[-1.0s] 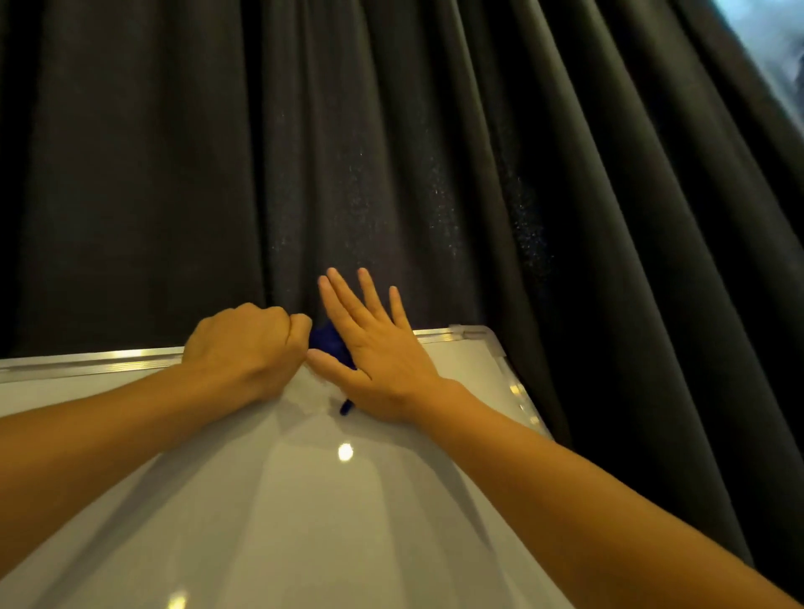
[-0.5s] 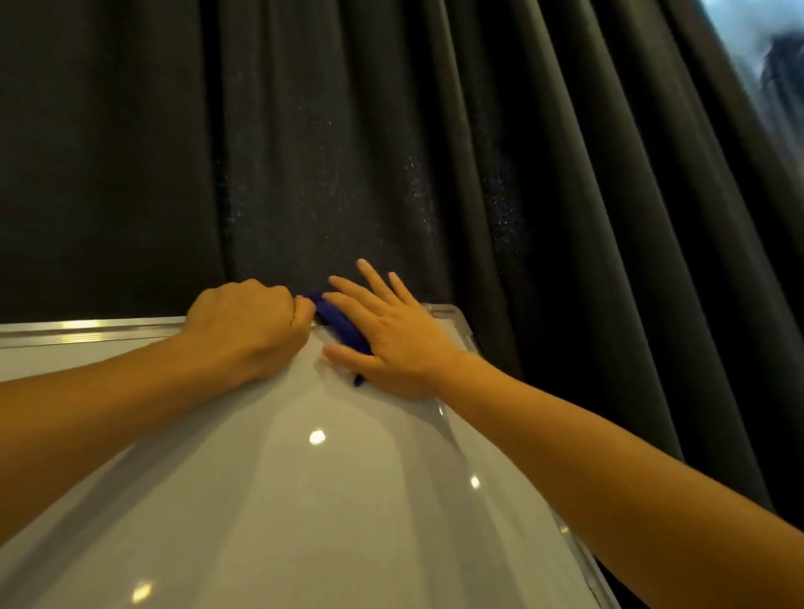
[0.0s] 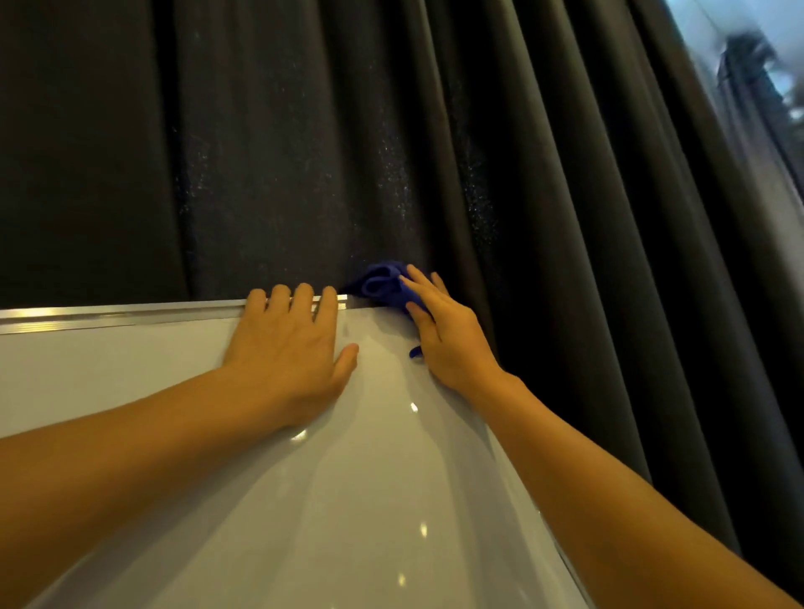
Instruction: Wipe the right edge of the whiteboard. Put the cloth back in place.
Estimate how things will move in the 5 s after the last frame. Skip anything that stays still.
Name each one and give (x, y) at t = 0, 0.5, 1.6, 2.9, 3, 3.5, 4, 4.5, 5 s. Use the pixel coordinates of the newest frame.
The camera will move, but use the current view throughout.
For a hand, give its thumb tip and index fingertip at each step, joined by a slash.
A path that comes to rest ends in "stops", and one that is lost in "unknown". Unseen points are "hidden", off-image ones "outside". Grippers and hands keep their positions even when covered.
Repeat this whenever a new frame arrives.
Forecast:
blue cloth: (389, 286) (490, 425) outside (459, 526) (485, 579) outside hidden hidden hidden
left hand: (357, 337)/(330, 286) (464, 414)/(447, 363) outside (444, 492)/(457, 442) (429, 521)/(445, 457) outside unknown
right hand: (409, 307)/(397, 274) (495, 461)/(494, 431) outside (433, 548)/(464, 480) (457, 607)/(492, 531) outside unknown

